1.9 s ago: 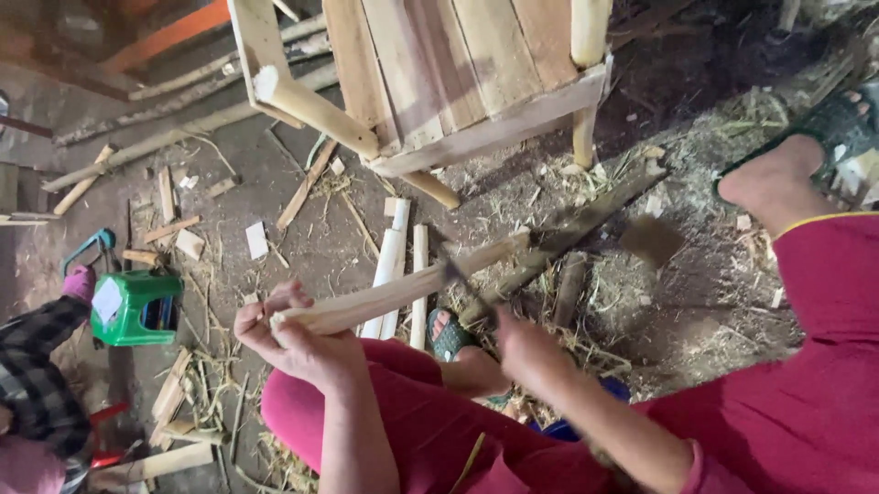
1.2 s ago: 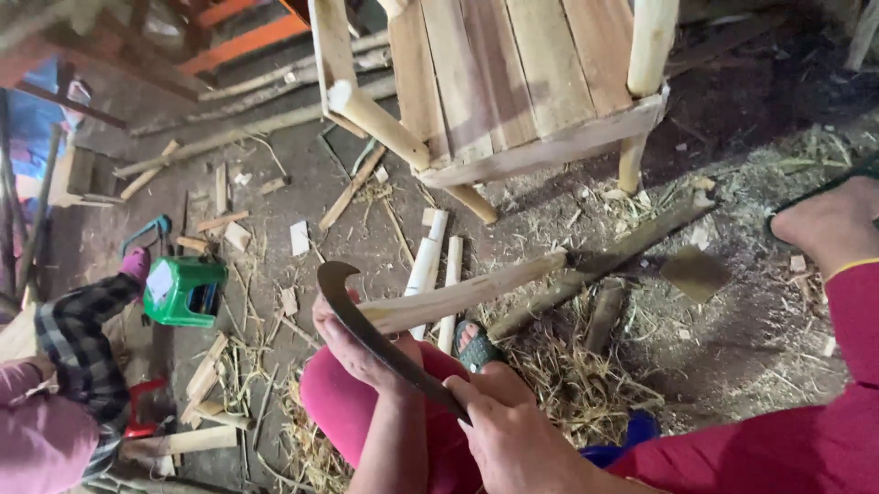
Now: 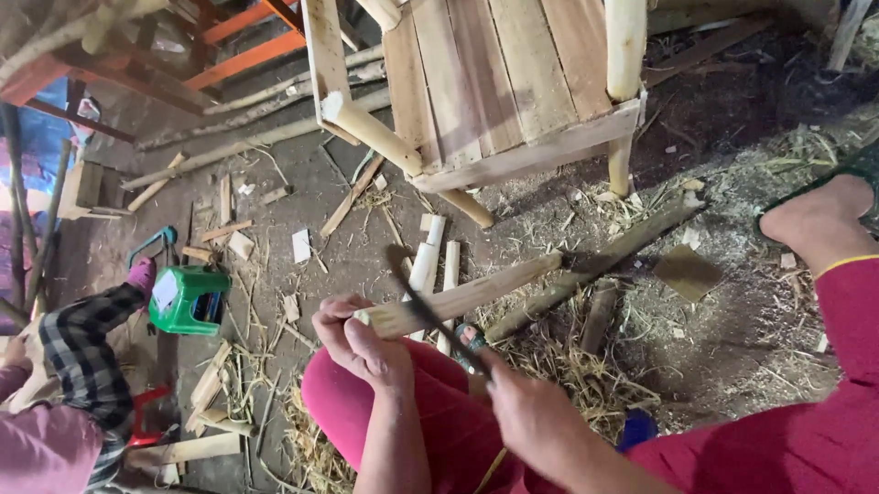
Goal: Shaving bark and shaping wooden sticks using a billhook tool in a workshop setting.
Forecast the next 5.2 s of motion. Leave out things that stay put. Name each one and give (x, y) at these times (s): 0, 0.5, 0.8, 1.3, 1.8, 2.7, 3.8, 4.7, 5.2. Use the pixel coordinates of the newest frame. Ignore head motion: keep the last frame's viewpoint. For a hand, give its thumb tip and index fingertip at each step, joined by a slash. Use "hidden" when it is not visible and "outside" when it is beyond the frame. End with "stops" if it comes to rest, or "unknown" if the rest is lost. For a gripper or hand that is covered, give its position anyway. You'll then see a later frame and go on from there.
curved billhook: (446, 333) (475, 318) (449, 339) (438, 353) (452, 339) (503, 311) (472, 321) (427, 349) (485, 315)
peeled wooden stick: (460, 298) (455, 301) (457, 308) (455, 304) (453, 303) (439, 298) (455, 296) (466, 290) (462, 296)
left hand: (352, 321)/(356, 315) (337, 325)/(355, 314) (364, 328)/(374, 319) (345, 333)/(361, 328) (342, 331)/(365, 326) (322, 310)/(339, 312) (362, 321)/(363, 317) (367, 318)/(373, 319) (360, 322)/(368, 320)
right hand: (496, 393)/(486, 355) (511, 380)/(495, 342) (495, 407)/(481, 368) (492, 399)/(481, 360) (499, 391)/(490, 356) (528, 361)/(525, 335) (498, 350)/(491, 362) (484, 403)/(473, 364) (521, 365)/(509, 327)

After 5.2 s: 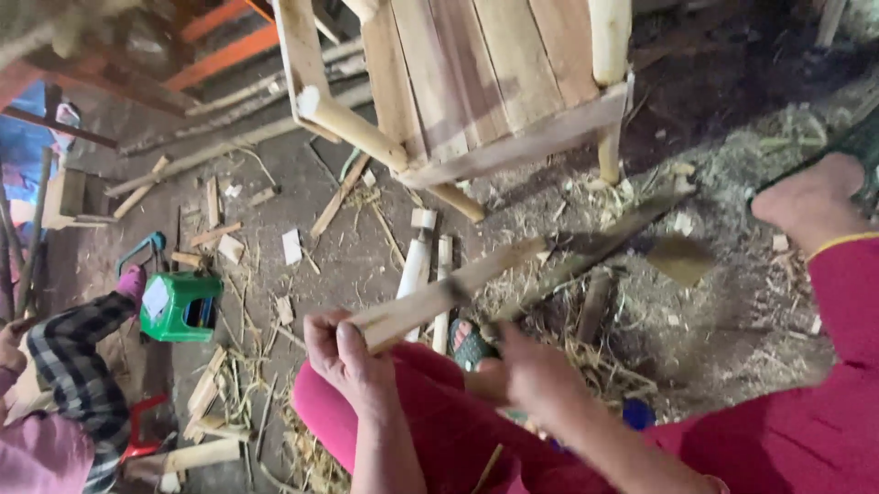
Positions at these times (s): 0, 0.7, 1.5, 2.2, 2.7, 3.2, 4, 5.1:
curved billhook: (474, 310) (501, 299) (490, 290) (420, 329) (434, 323) (459, 310) (413, 329) (706, 267)
peeled wooden stick: (446, 294) (430, 305) (441, 282) (441, 271) (446, 281) (441, 287) (437, 272) (139, 261)
left hand: (344, 328)/(351, 325) (295, 337)/(329, 325) (359, 320)/(372, 296) (345, 313)/(346, 311) (354, 326)/(358, 318) (350, 331)/(355, 329) (391, 341)/(351, 312) (54, 267)/(14, 248)
right hand: (513, 358)/(499, 321) (534, 352)/(524, 334) (518, 326)/(518, 312) (475, 383)/(461, 349) (486, 378)/(459, 332) (487, 363)/(481, 324) (479, 384)/(467, 357) (713, 328)/(657, 303)

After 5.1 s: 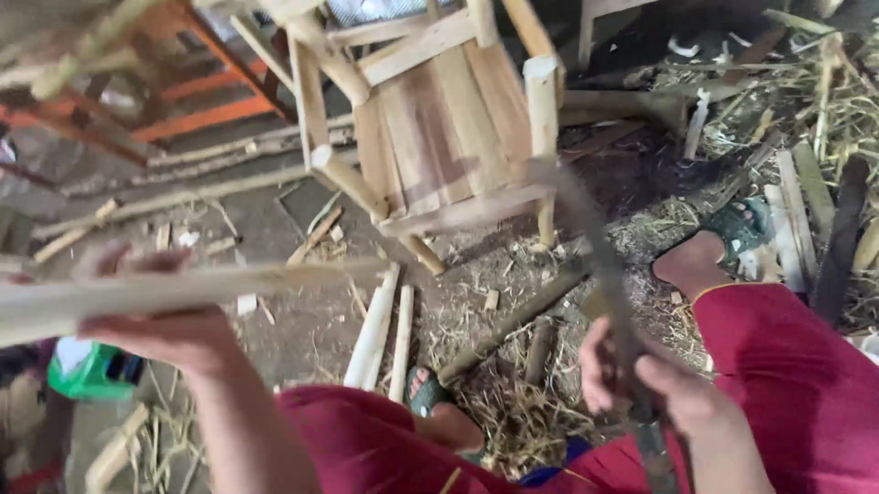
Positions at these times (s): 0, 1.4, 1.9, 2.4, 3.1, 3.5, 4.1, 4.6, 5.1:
curved billhook: (621, 318) (529, 403) (462, 452) (469, 440) (470, 439) (511, 404) (459, 454) (526, 400) (478, 433)
peeled wooden stick: (179, 290) (398, 450) (394, 461) (391, 465) (389, 464) (385, 460) (385, 447) (381, 446) (393, 452)
left hand: (115, 286)/(86, 269) (380, 483)/(420, 451) (378, 489)/(414, 452) outside/(410, 467) outside/(413, 448) (377, 492)/(405, 443) (378, 487)/(394, 463) (390, 465)/(413, 437) (400, 475)/(425, 445)
right hand: (626, 364)/(591, 347) (545, 433)/(523, 435) (496, 461)/(477, 450) (494, 448)/(483, 458) (494, 452)/(479, 444) (522, 418)/(513, 428) (486, 470)/(479, 483) (532, 423)/(521, 439) (492, 436)/(481, 445)

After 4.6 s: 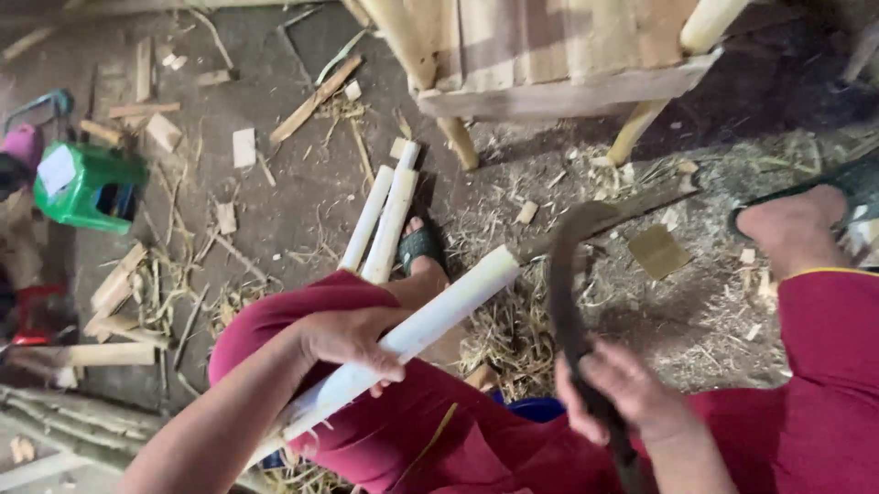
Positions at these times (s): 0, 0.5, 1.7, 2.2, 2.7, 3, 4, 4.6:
curved billhook: (574, 340) (499, 358) (556, 329) (454, 382) (509, 346) (590, 321) (531, 343) (464, 364)
peeled wooden stick: (385, 357) (400, 367) (384, 385) (393, 370) (391, 368) (395, 380) (399, 374) (403, 358)
left hand: (396, 383)/(421, 349) (409, 398)/(436, 361) (385, 414)/(411, 378) (402, 398)/(422, 370) (402, 398)/(427, 347) (394, 413)/(417, 372) (398, 408)/(432, 338) (427, 367)/(437, 338)
right hand: (579, 369)/(559, 381) (516, 365)/(499, 370) (561, 339)/(550, 339) (482, 397)/(475, 404) (522, 358)/(507, 368) (586, 320)/(575, 336) (551, 355)/(541, 290) (490, 372)/(469, 366)

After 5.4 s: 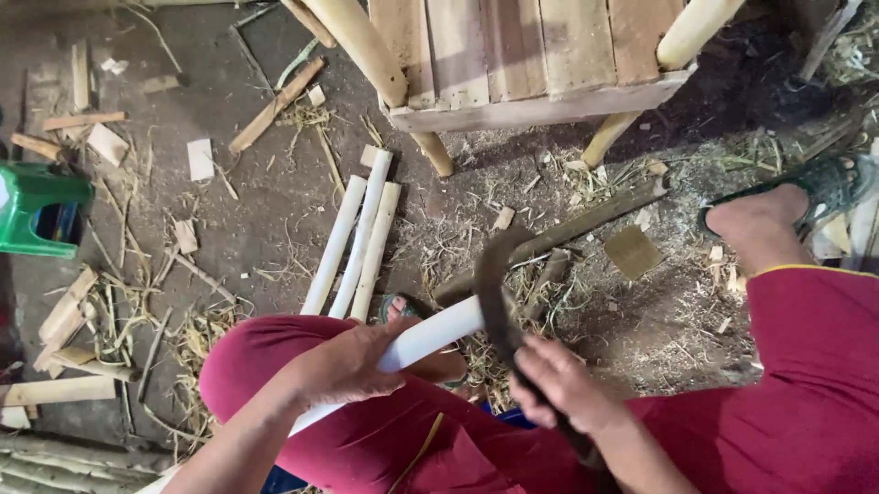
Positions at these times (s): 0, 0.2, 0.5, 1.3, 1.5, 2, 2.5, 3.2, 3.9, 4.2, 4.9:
curved billhook: (508, 343) (472, 364) (506, 353) (511, 348) (499, 354) (581, 329) (442, 388) (516, 359) (463, 371) (458, 374) (504, 350)
peeled wooden stick: (360, 370) (365, 368) (361, 376) (352, 365) (352, 368) (353, 359) (364, 376) (364, 385) (374, 388) stops
left hand: (396, 382)/(433, 327) (396, 380)/(436, 326) (395, 382)/(435, 334) (395, 378)/(422, 321) (393, 383)/(427, 335) (382, 374)/(416, 314) (389, 382)/(410, 373) (406, 368)/(438, 349) (406, 393)/(434, 360) (408, 404)/(440, 373) (421, 396)/(451, 343)
right hand: (523, 353)/(509, 361) (496, 373)/(483, 378) (511, 358)/(485, 348) (526, 351)/(501, 344) (508, 365)/(486, 358) (585, 332)/(566, 331) (460, 398)/(454, 404) (527, 371)/(506, 369) (484, 382)/(471, 389) (489, 393)/(478, 382) (512, 357)/(520, 276)

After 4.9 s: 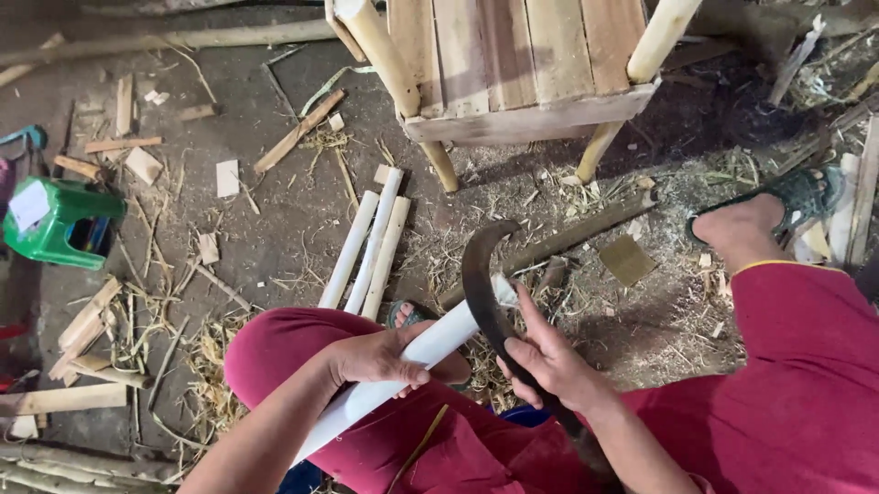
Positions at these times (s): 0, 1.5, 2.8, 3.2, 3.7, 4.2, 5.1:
curved billhook: (501, 340) (580, 325) (490, 376) (564, 340) (511, 360) (477, 374) (617, 328)
peeled wooden stick: (385, 383) (454, 347) (534, 314) (508, 315) (495, 328) (480, 333) (444, 344)
left hand: (427, 382)/(454, 340) (353, 411)/(410, 317) (374, 453)/(405, 375) (357, 445)/(394, 370) (395, 443)/(436, 396) (399, 431)/(426, 379) (354, 413)/(377, 373)
right hand: (509, 345)/(515, 275) (581, 322)/(570, 273) (510, 393)/(492, 378) (561, 339)/(537, 307) (525, 379)/(511, 372) (509, 383)/(493, 373) (606, 321)/(587, 305)

